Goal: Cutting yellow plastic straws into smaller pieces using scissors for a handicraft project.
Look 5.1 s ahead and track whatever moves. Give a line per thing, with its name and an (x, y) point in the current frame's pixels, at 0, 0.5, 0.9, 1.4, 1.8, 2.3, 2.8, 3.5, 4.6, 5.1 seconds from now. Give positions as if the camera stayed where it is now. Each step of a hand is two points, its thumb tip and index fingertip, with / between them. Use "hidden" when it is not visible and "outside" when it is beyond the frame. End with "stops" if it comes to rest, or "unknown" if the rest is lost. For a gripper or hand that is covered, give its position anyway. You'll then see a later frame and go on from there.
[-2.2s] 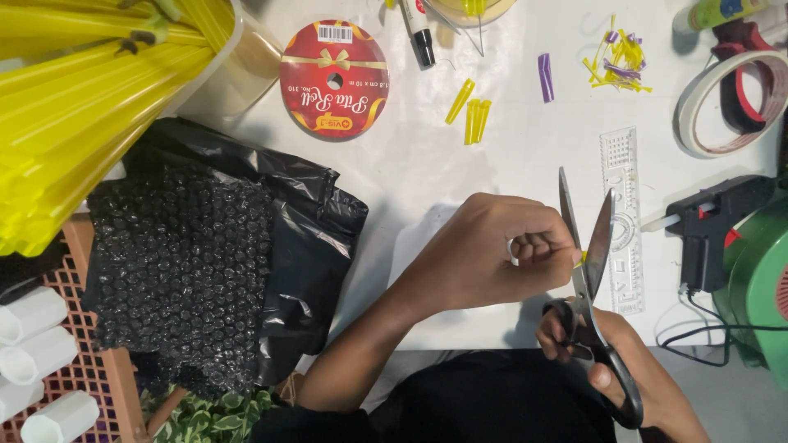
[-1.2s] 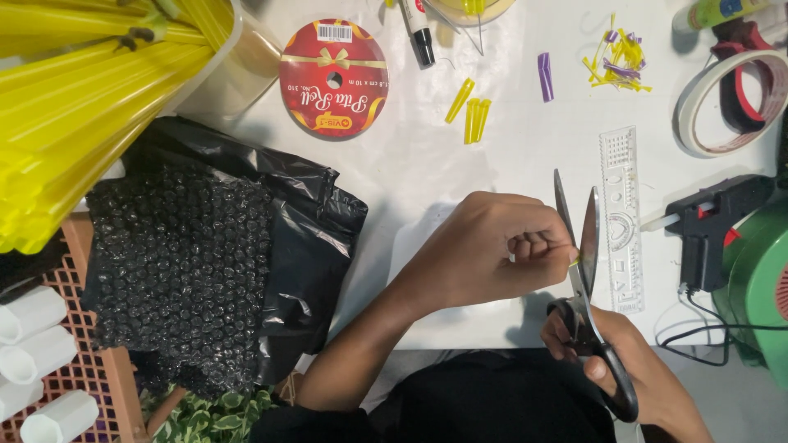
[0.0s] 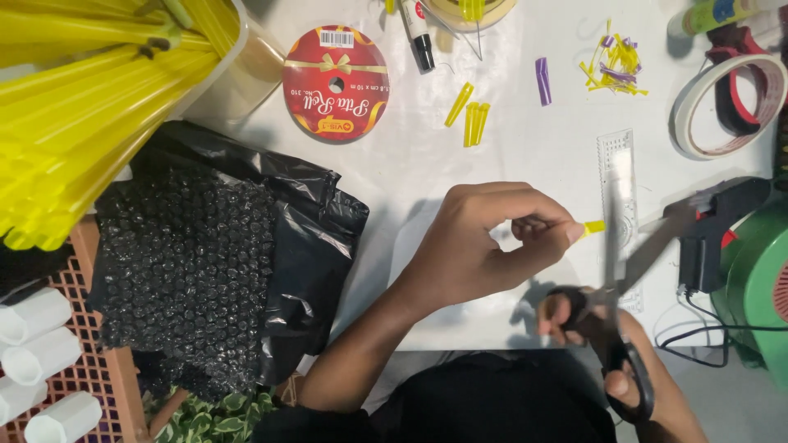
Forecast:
black-handled scissors: (609, 299) (713, 263) (712, 239) (706, 234) (721, 230) (711, 134) (710, 75) (590, 277) (626, 234) (678, 208)
short yellow straw piece: (592, 228) (608, 224) (597, 224) (581, 237) (590, 247) hidden hidden (454, 163) (435, 166) (435, 166)
short yellow straw piece: (480, 124) (480, 124) (480, 124) (480, 124) (480, 124) (480, 124) (480, 124) (480, 124) hidden (584, 214)
left hand: (574, 230)/(566, 246) (588, 226)/(595, 227) (596, 235)/(599, 219) (572, 211)/(584, 226) (585, 221)/(595, 221) (508, 163)/(509, 177) (482, 139)/(478, 144) (447, 163)/(444, 164) (518, 180)/(544, 168) (576, 223)/(583, 186)
right hand: (612, 377)/(558, 329) (604, 235)/(645, 243) (592, 223)/(635, 227) (589, 218)/(631, 224) (598, 224)/(630, 228) (641, 113)/(685, 123) (657, 56)/(690, 58) (564, 306)/(578, 299) (568, 266)/(587, 267) (587, 216)/(627, 228)

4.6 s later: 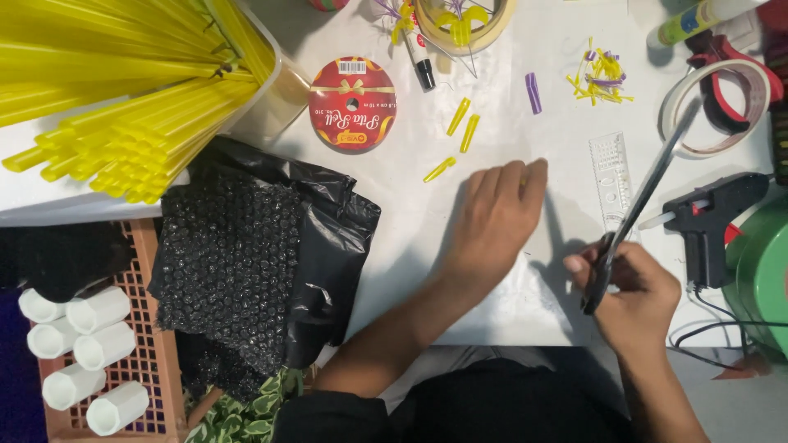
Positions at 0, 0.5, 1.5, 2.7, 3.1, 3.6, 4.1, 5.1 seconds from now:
black-handled scissors: (624, 228) (662, 196) (671, 162) (568, 262) stops
short yellow straw piece: hidden (572, 203) (568, 213) (561, 179) (560, 181) stops
left hand: (514, 178)/(536, 166) (564, 211)/(570, 178) (551, 221)/(556, 227) (559, 204)/(549, 221) (556, 206)/(547, 225) stops
right hand: (570, 260)/(589, 261) (580, 208)/(617, 217) (575, 190)/(611, 195) (566, 318)/(538, 312) (565, 320)/(539, 311) (561, 313)/(539, 312) (562, 312)/(542, 313) (561, 311)/(550, 316)

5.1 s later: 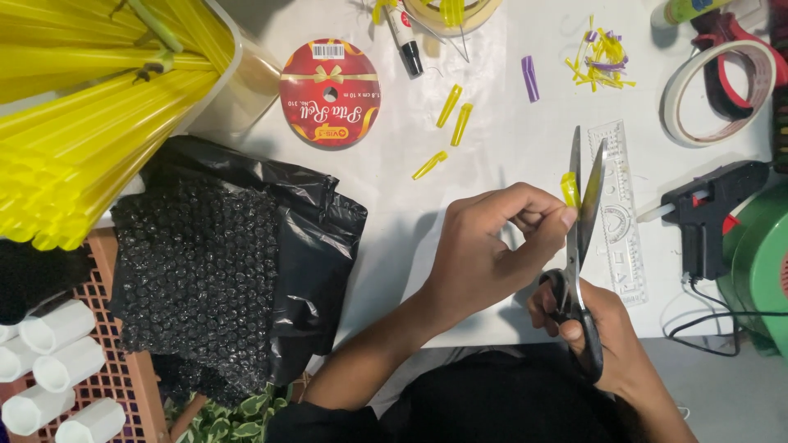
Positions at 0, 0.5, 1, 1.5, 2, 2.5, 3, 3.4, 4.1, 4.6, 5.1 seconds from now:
short yellow straw piece: (570, 192) (566, 195) (568, 207) (567, 209) (570, 216) (581, 206) (572, 214) (572, 218) (568, 220) (564, 227) (560, 232)
left hand: (564, 214)/(551, 235) (556, 214)/(551, 234) (557, 226)/(554, 244) (553, 229)/(550, 244) (555, 233)/(554, 247) (564, 215)/(565, 227) (556, 214)/(556, 236) (555, 216)/(552, 241) (557, 220)/(555, 238) (555, 226)/(548, 243) (549, 228)/(537, 243)
right hand: (567, 320)/(550, 320) (567, 322)/(563, 322) (570, 327)/(561, 322) (570, 325)/(566, 323) (570, 325)/(561, 322) (568, 317)/(550, 310) (561, 318)/(542, 310) (561, 319)/(548, 310) (568, 321)/(558, 313) (574, 322)/(565, 317) (577, 324)/(569, 315)

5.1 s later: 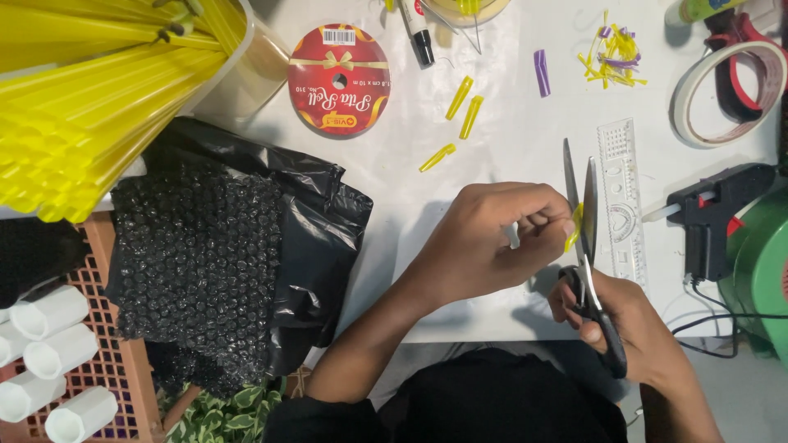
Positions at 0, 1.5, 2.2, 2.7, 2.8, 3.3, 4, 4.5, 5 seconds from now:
black-handled scissors: (585, 271) (584, 273) (585, 271) (695, 259) (710, 237) (705, 223) (579, 273) (579, 268) (579, 266)
short yellow straw piece: (575, 226) (570, 230) (576, 233) (577, 245) (577, 265) (571, 239) (585, 213) stops
left hand: (563, 223)/(551, 238) (554, 231)/(544, 244) (560, 231)/(552, 247) (560, 243)/(556, 258) (558, 264)/(558, 272) (555, 234)/(551, 244) (557, 211)/(560, 222) (571, 220)/(564, 230) (565, 220)/(561, 231)
right hand: (585, 322)/(574, 313) (585, 325)/(581, 320) (588, 325)/(574, 316) (636, 295)/(648, 274) (597, 258)/(664, 264) (586, 239)/(639, 239) (576, 341)/(545, 319) (575, 334)/(547, 314) (577, 330)/(549, 314)

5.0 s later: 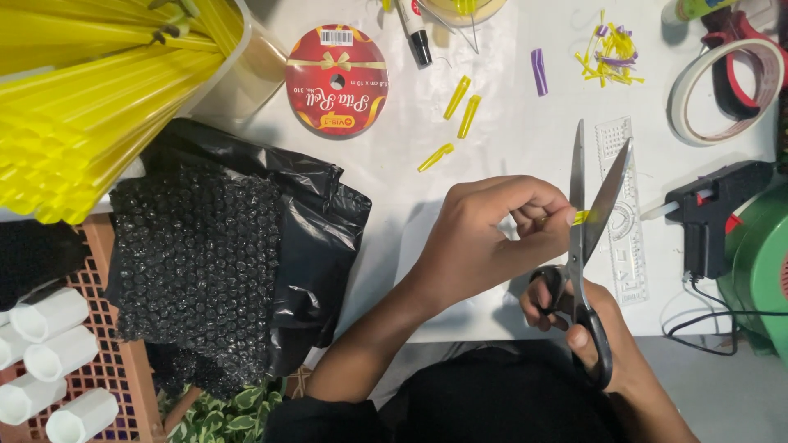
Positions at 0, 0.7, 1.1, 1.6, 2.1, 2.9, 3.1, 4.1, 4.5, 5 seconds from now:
black-handled scissors: (575, 265) (573, 264) (572, 265) (570, 267) (668, 209) (715, 159) (699, 65) (688, 184) (675, 212) (670, 219)
short yellow straw piece: (580, 217) (577, 215) (576, 216) (576, 213) (560, 154) (541, 137) (488, 113) (446, 153) hidden hidden
left hand: (559, 218)/(555, 230) (558, 218)/(551, 229) (556, 218)/(551, 229) (556, 212)/(559, 222) (536, 164)/(538, 164) (510, 149)/(519, 147) (465, 126)/(468, 118) (434, 143)/(419, 163) (481, 118)/(483, 93) (481, 125)/(471, 96)
right hand: (572, 328)/(546, 312) (571, 323)/(547, 316) (571, 319)/(547, 316) (571, 331)/(543, 315) (571, 244)/(604, 237) (619, 153)/(663, 153) (647, 62)/(679, 69) (614, 183)/(647, 203) (592, 225)/(626, 234) (585, 234)/(617, 242)

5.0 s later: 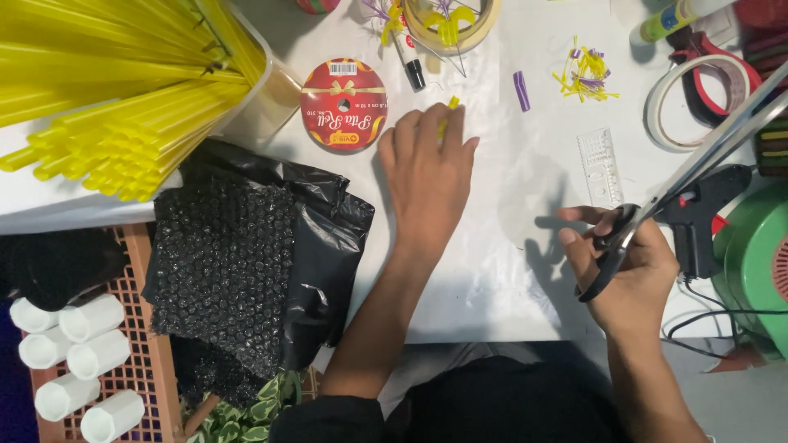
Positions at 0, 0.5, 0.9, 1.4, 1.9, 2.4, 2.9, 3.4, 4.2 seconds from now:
black-handled scissors: (643, 215) (632, 217) (663, 191) (657, 163) (651, 195) (543, 253) (552, 252) stops
short yellow straw piece: hidden hidden (541, 197) (546, 194) (522, 160) (525, 160) (529, 166) stops
left hand: (470, 138)/(457, 113) (440, 144)/(450, 136) (543, 201)/(541, 188) (540, 213)/(542, 215) (524, 180)/(523, 193) (531, 187)/(527, 202) (540, 194)/(533, 212) stops
right hand: (568, 232)/(597, 239) (561, 235)/(591, 240) (561, 199)/(600, 207) (557, 185)/(598, 185) (583, 220)/(595, 217) (536, 300)/(516, 305) (543, 300)/(526, 303) stops

